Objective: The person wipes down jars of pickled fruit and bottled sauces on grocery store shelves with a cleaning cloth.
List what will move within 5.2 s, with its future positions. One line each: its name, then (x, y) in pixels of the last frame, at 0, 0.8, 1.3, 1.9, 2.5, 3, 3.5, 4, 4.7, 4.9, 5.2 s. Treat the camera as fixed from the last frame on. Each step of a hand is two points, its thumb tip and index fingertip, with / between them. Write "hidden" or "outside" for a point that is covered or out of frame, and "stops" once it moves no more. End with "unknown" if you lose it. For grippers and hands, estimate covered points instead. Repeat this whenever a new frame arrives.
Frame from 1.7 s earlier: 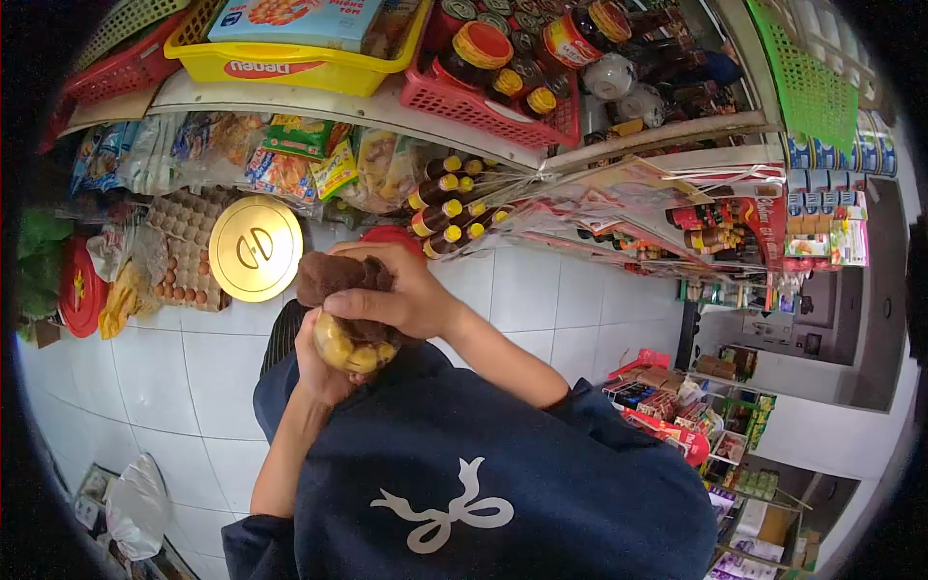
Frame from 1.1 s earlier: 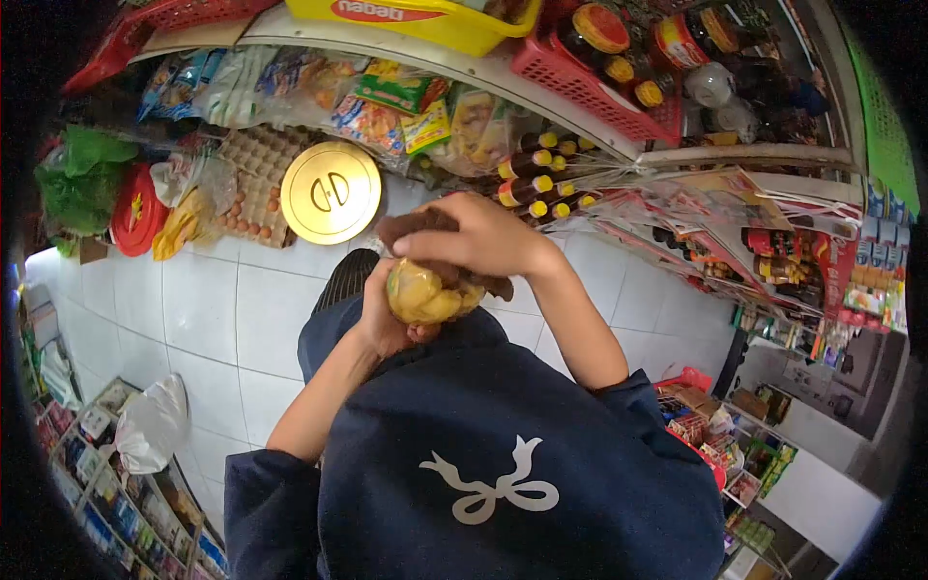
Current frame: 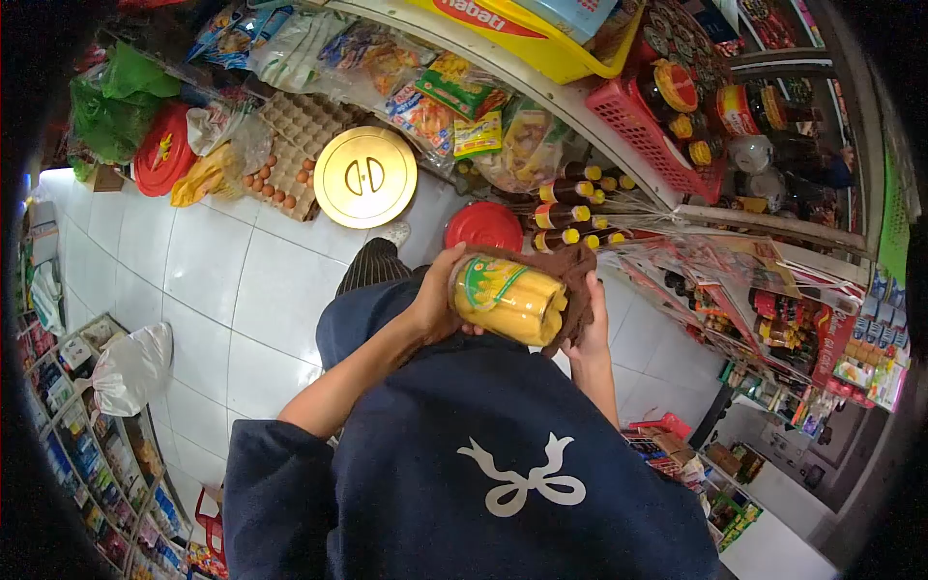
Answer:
glass jar of pickled baby corn with red lid: (508, 299) (511, 296) (509, 293) (514, 303) (512, 296) (586, 217) hidden hidden (861, 419) (827, 403) (740, 440)
brown cleaning cloth: (571, 284) (570, 280) (563, 274) (570, 284) (557, 278) (483, 268) (750, 216) hidden hidden hidden hidden
left hand: (460, 242)/(503, 280) (469, 255)/(503, 284) (465, 253)/(501, 284) (476, 253)/(509, 285) (465, 244)/(495, 263) (524, 96)/(529, 52) unknown
right hand: (595, 274)/(563, 258) (592, 266)/(566, 252) (586, 258)/(561, 247) (584, 268)/(550, 255) (576, 269)/(547, 261) (645, 266)/(589, 171) (731, 221)/(688, 116) unknown

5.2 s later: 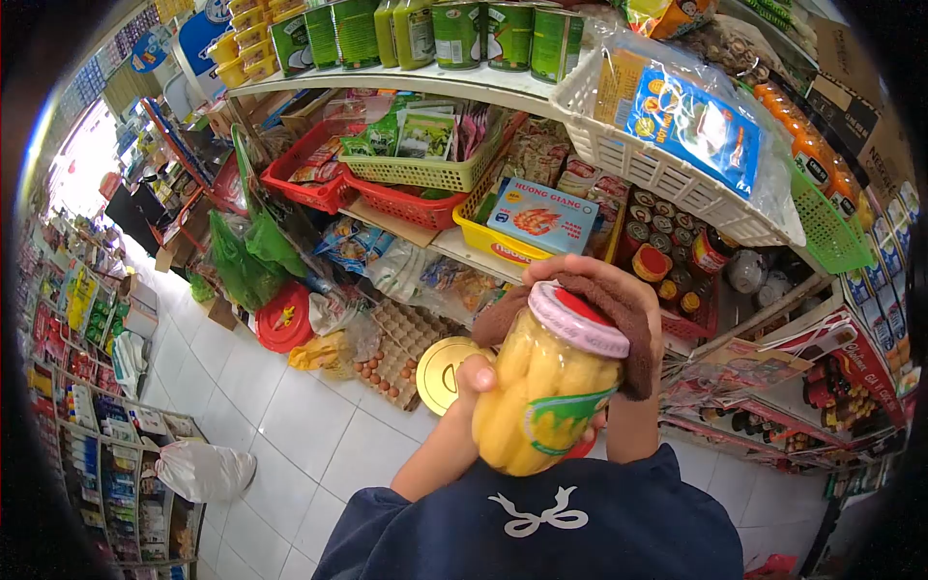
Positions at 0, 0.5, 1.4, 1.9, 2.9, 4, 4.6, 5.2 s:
glass jar of pickled baby corn with red lid: (545, 381) (471, 397) (472, 394) (471, 360) (547, 370) (479, 373) (474, 377) (466, 352)
brown cleaning cloth: (624, 328) (532, 337) (552, 308) (545, 399) (480, 404) (561, 378) (554, 399) (532, 339)
left hand: (470, 376)/(593, 349) (463, 384)/(513, 432) (465, 376)/(532, 413) (490, 414)/(469, 320) (537, 422)/(456, 308) (463, 426)/(458, 300) (432, 460)/(464, 313) (459, 413)/(450, 279)
right hand: (635, 310)/(565, 261) (550, 358)/(469, 287) (586, 303)/(555, 265) (525, 425)/(551, 358) (545, 416)/(554, 319) (531, 421)/(541, 333) (555, 405)/(538, 340) (520, 407)/(526, 405)

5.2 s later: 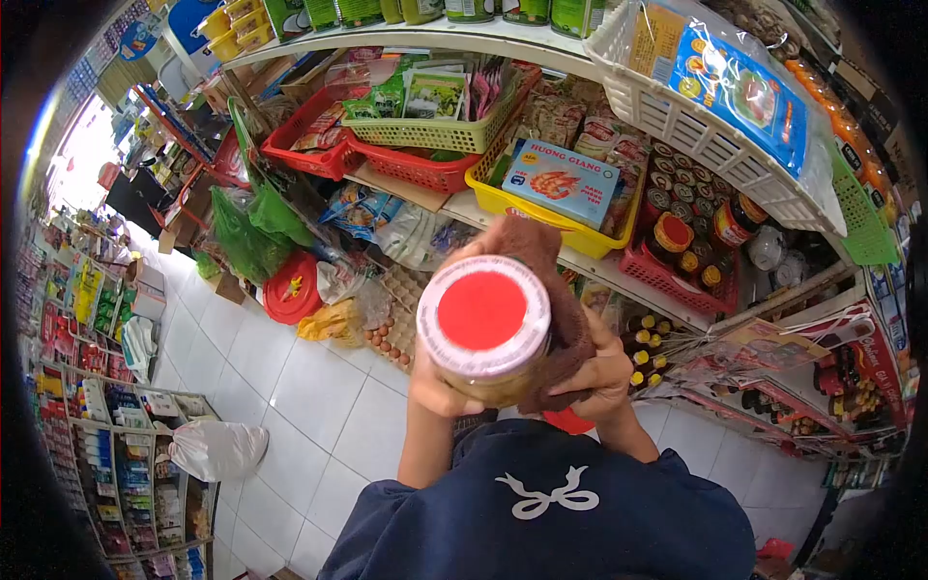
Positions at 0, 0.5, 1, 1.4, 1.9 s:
glass jar of pickled baby corn with red lid: (487, 332) (539, 327) (585, 336) (655, 354) (719, 434)
brown cleaning cloth: (558, 316) (600, 365) (545, 420) (720, 384) (771, 457)
left hand: (480, 403)/(467, 249) (560, 392)/(517, 265) (589, 379)/(579, 275) (662, 393)/(679, 302) (716, 449)/(791, 389)
right hand: (544, 391)/(551, 388) (535, 395)/(538, 375) (560, 359)/(558, 334) (697, 386)/(736, 320) (708, 466)/(782, 418)

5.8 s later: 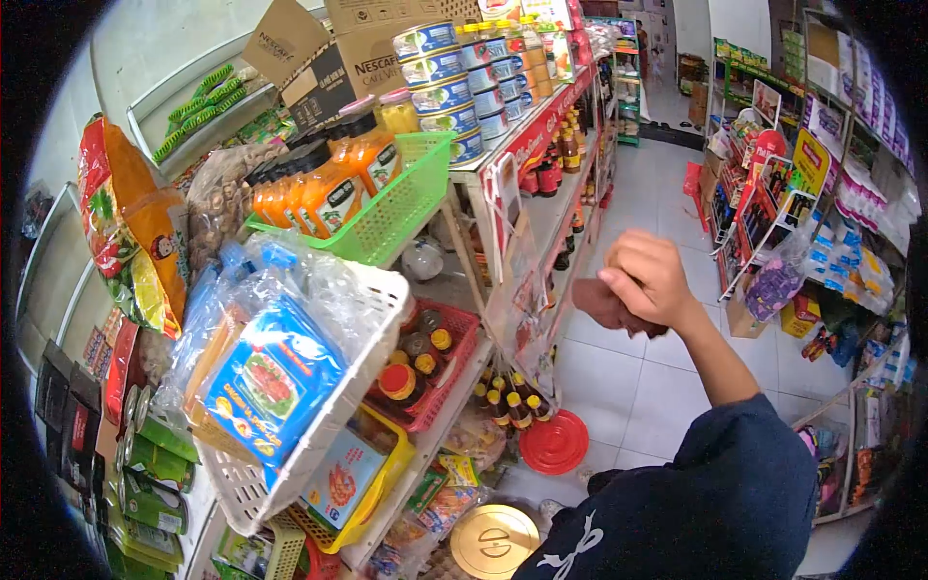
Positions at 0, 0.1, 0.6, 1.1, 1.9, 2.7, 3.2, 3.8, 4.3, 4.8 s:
brown cleaning cloth: (609, 307) (649, 326) (738, 416) (682, 446) outside hidden hidden hidden hidden hidden
left hand: (353, 572)/(371, 573) (360, 562)/(369, 561) (511, 568)/(524, 572) outside unknown
right hand: (613, 281)/(632, 281) (640, 291)/(657, 292) (712, 391)/(719, 384) (668, 412)/(665, 414) outside unknown

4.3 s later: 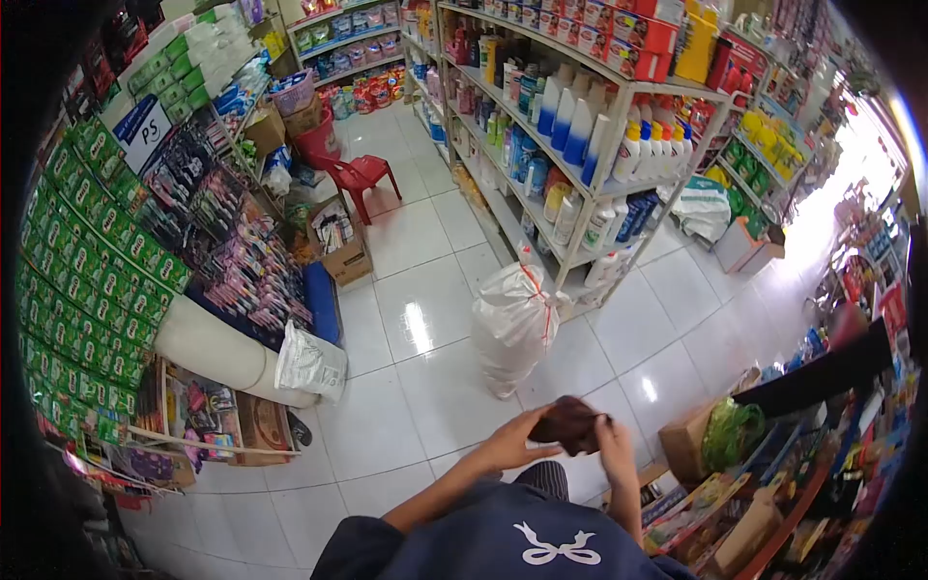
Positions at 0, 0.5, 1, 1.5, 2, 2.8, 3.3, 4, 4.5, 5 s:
brown cleaning cloth: (567, 425) (572, 300) (574, 285) (581, 281) (601, 259) (595, 287) (581, 290) (611, 285) (609, 290) (593, 284)
left hand: (556, 444)/(552, 410) (558, 314)/(555, 303) (561, 289)/(552, 277) (580, 290)/(573, 275) (597, 273)/(595, 246) (592, 294)/(585, 271) (578, 298)/(571, 277) (606, 297)/(601, 276) (608, 294)/(597, 276) (594, 293)/(579, 278)
right hand: (598, 420)/(586, 426) (615, 262)/(610, 264) (640, 139)/(643, 118) (636, 157)/(642, 149) (654, 157)/(664, 152) (627, 141)/(636, 130) (643, 162)/(649, 152) (620, 226)/(613, 224) (604, 250)/(598, 252) (596, 264)/(584, 277)

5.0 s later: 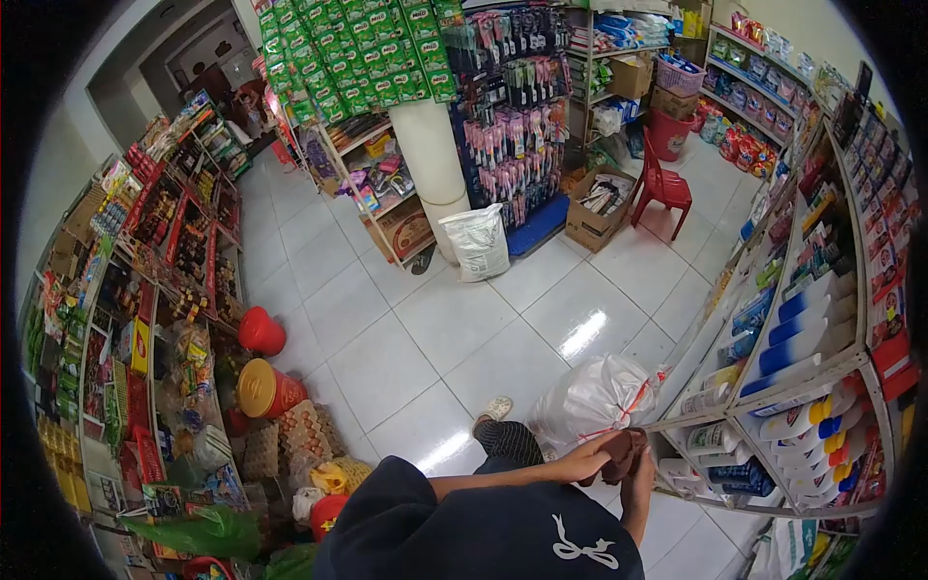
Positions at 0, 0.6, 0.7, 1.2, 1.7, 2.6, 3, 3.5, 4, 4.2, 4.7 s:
brown cleaning cloth: (621, 454) (638, 453) (652, 460) (685, 416) (715, 455) (736, 524) (787, 479) (760, 516) (787, 514) (796, 508) (758, 510)
white bottle with yellow pump: (790, 422) (790, 422) (790, 422) (790, 422) (790, 422) (773, 447) (744, 524) (760, 499) (727, 532) (728, 539) (774, 464)
left hand: (606, 457)/(623, 434) (613, 433)/(624, 427) (622, 443)/(630, 439) (648, 420)/(644, 423) (684, 457)/(690, 449) (765, 473)/(758, 444) (748, 524)/(748, 501) (749, 518)/(755, 483) (734, 515)/(734, 531) (732, 530)/(727, 531) (761, 475)/(757, 461)
right hand: (646, 448)/(629, 442) (670, 462)/(665, 446) (693, 467)/(682, 440) (722, 405)/(699, 382) (741, 442)/(711, 436) (760, 508)/(744, 499) (786, 482)/(797, 463) (751, 527)/(765, 502) (773, 522)/(801, 493) (787, 507)/(807, 488) (750, 513)/(773, 494)

